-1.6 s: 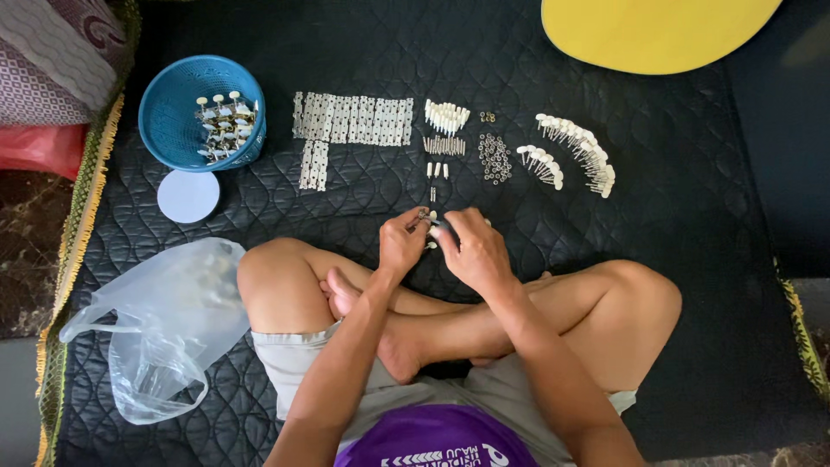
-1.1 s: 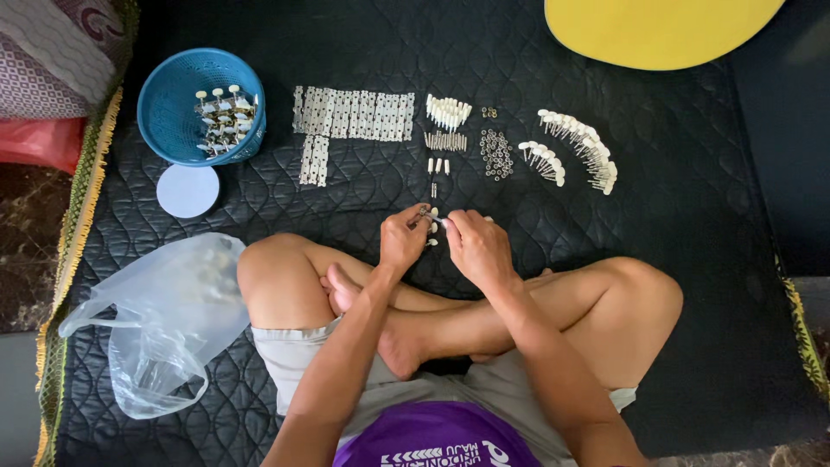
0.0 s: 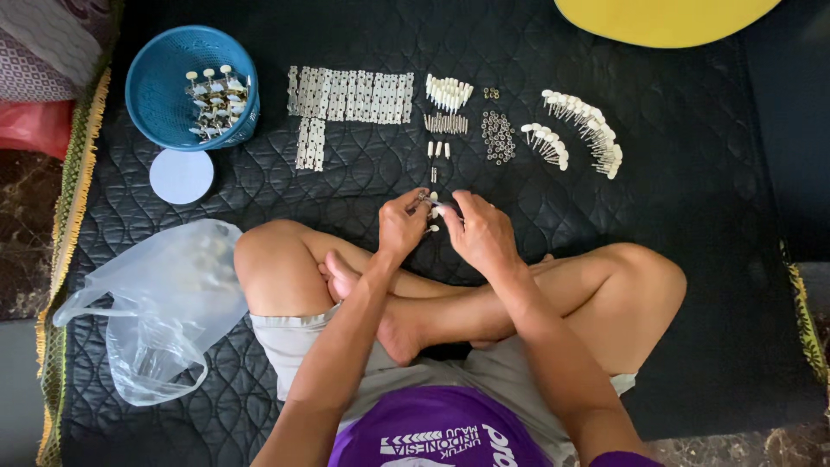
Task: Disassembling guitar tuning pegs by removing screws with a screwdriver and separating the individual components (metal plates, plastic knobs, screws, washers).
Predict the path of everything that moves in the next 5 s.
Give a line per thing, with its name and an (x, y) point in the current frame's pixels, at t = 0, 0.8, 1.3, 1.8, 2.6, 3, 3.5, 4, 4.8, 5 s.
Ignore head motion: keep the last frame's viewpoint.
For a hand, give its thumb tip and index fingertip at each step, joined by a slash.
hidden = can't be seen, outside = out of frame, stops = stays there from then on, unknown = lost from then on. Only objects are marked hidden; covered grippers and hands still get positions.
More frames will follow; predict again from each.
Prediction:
small black-handled screwdriver: (440, 204) (441, 206) (441, 207) (445, 211) (450, 222) (457, 203) (525, 157) (524, 158) (473, 186) (471, 186)
metal tuner plate with pegs: (427, 210) (426, 211) (429, 214) (431, 219) (442, 242) (441, 240) (438, 232) (438, 228) (443, 224) (444, 225)
white tuning knob with shaft: (433, 196) (432, 197) (435, 197) (436, 195) hidden hidden (448, 213) stops
small metal gear: hidden hidden hidden hidden hidden (447, 216) (507, 164) (507, 164) hidden hidden
left hand: (428, 203)/(427, 190) (429, 204)/(429, 190) (428, 203)/(428, 190) (433, 200)/(433, 188) (450, 228)/(455, 212) (451, 227)/(451, 211) (450, 219)/(448, 204) (449, 216)/(449, 202) (449, 219)/(451, 204) (454, 221)/(456, 206)
right hand: (447, 211)/(451, 201) (449, 213)/(453, 211) (450, 216)/(446, 209) (459, 222)/(452, 206) (455, 219)/(447, 215) (455, 211)/(455, 208) (510, 165)/(512, 164) (509, 165)/(512, 165) (445, 204)/(443, 200) (446, 202)/(442, 194)

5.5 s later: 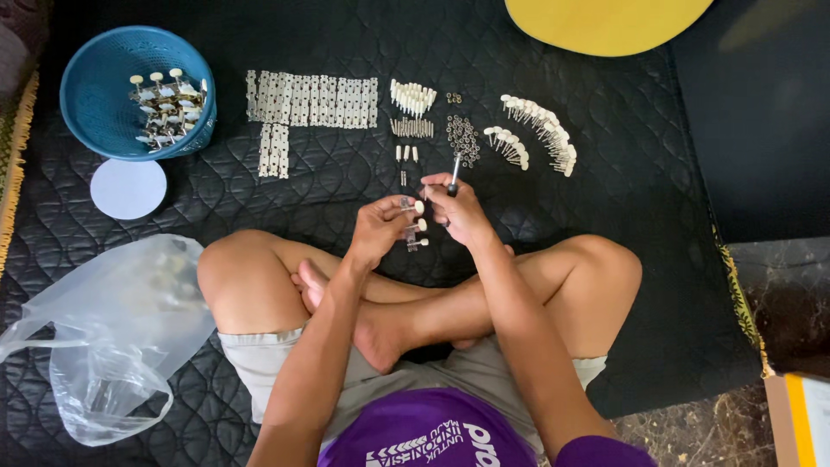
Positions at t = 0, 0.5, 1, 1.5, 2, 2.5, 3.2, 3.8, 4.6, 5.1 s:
small black-handled screwdriver: (454, 182) (462, 181) (457, 184) (459, 182) (430, 170) (430, 169) (432, 171) (428, 184) (457, 177) (631, 122)
metal tuner plate with pegs: (410, 224) (400, 220) (401, 220) (396, 218) (388, 220) (390, 217) (393, 207) (398, 213) (400, 235) (396, 208)
small metal string post: (423, 189) (426, 188) (423, 188) (424, 185) (415, 181) stops
white tuning knob with shaft: (416, 208) (403, 199) (405, 199) (394, 194) (385, 197) (391, 195) (397, 187) (405, 190) (424, 169) (600, 132)
left hand: (416, 214)/(416, 200) (402, 208)/(401, 195) (403, 207)/(402, 193) (393, 204)/(390, 190) (384, 206)/(381, 194) (389, 207)/(387, 194) (396, 207)/(391, 187) (400, 204)/(401, 193) (405, 217)/(415, 210) (406, 207)/(401, 195)
right hand: (425, 192)/(422, 180) (425, 189)/(428, 176) (420, 194)/(424, 180) (424, 187)/(426, 177) (416, 178)/(417, 172) (416, 173)/(414, 170) (419, 181)/(418, 178) (405, 193)/(402, 186) (429, 168)/(427, 162) (606, 132)/(607, 130)

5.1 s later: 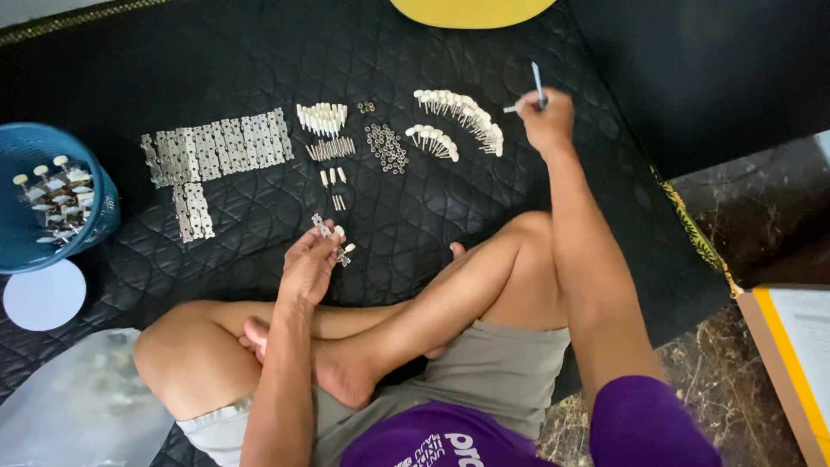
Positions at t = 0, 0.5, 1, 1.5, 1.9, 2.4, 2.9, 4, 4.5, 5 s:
small black-handled screwdriver: (539, 91) (502, 102) (502, 105) (502, 105) (484, 100) (374, 218) (381, 209) (349, 237) stops
metal tuner plate with pegs: (329, 240) (331, 238) (332, 238) (332, 237) (339, 235) (341, 232) (341, 224) (316, 221) (317, 224) (324, 223)
white tuning knob with shaft: (514, 108) (490, 121) (493, 123) (492, 123) hidden hidden hidden hidden hidden hidden
left hand: (338, 237)/(331, 225) (340, 233)/(335, 226) (340, 232)/(337, 225) (340, 233)/(336, 225) (346, 234)/(344, 223) (351, 237)/(344, 222) (350, 233)/(347, 214) (327, 221)/(317, 210) (330, 221)/(318, 209) (330, 229)/(324, 212)
right hand: (519, 107)/(519, 104) (497, 117)/(491, 114) (499, 120)/(494, 120) (498, 120)/(495, 120) (468, 115)/(464, 114) (358, 230)/(354, 220) (354, 224)/(351, 218) (348, 242)/(352, 238) (349, 244)/(352, 237) (359, 243)/(357, 248)

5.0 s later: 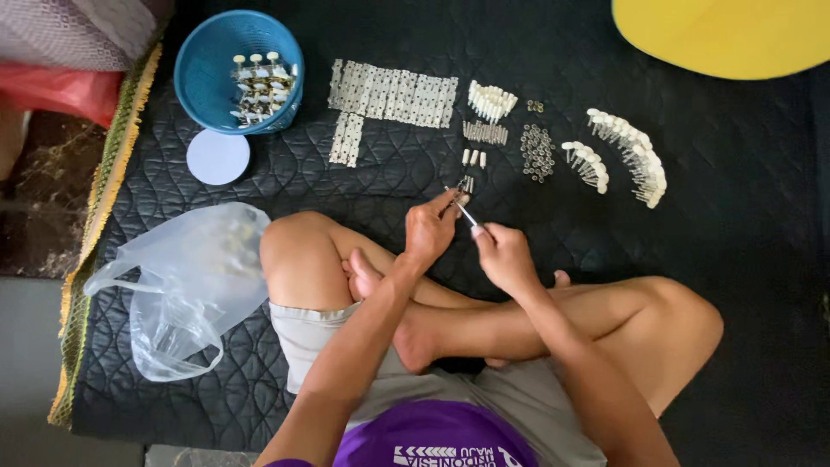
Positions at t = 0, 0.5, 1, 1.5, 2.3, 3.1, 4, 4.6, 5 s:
small black-handled screwdriver: (472, 222) (471, 217) (474, 215) (472, 218) (475, 217) (476, 215) (499, 209) (482, 228) (500, 209)
metal tuner plate with pegs: (455, 198) (448, 199) (451, 199) (448, 199) (452, 198) (455, 199) (462, 205) (474, 220) (476, 224)
left hand: (458, 206)/(460, 189) (458, 204)/(456, 188) (461, 203)/(457, 189) (460, 202)/(454, 187) (460, 203)/(455, 188) (462, 204)/(457, 191) (471, 212)/(469, 199) (474, 232)/(477, 213) (484, 235)/(480, 216)
right hand: (478, 231)/(473, 235) (476, 226)/(475, 212) (477, 226)/(477, 215) (475, 226)/(484, 215) (479, 224)/(485, 215) (490, 228)/(482, 219) (500, 219)/(504, 205) (477, 226)/(471, 219) (489, 215)/(490, 211)

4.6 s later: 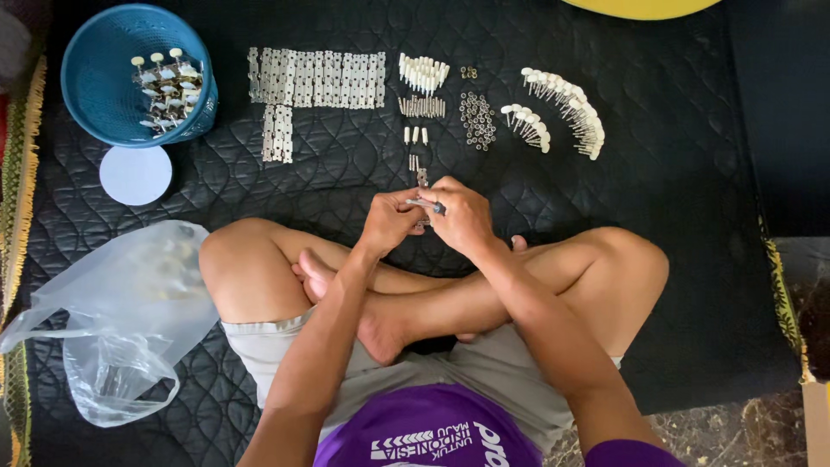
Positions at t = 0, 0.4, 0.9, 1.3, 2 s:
small black-handled screwdriver: (431, 205) (447, 183) (521, 140) (521, 139) (457, 172)
small metal gear: hidden (432, 198) (498, 149) (492, 145) hidden
right hand: (425, 204)/(419, 198) (437, 191)/(438, 187) (500, 148)/(501, 147) (497, 143)/(501, 145) (427, 185)/(429, 190)

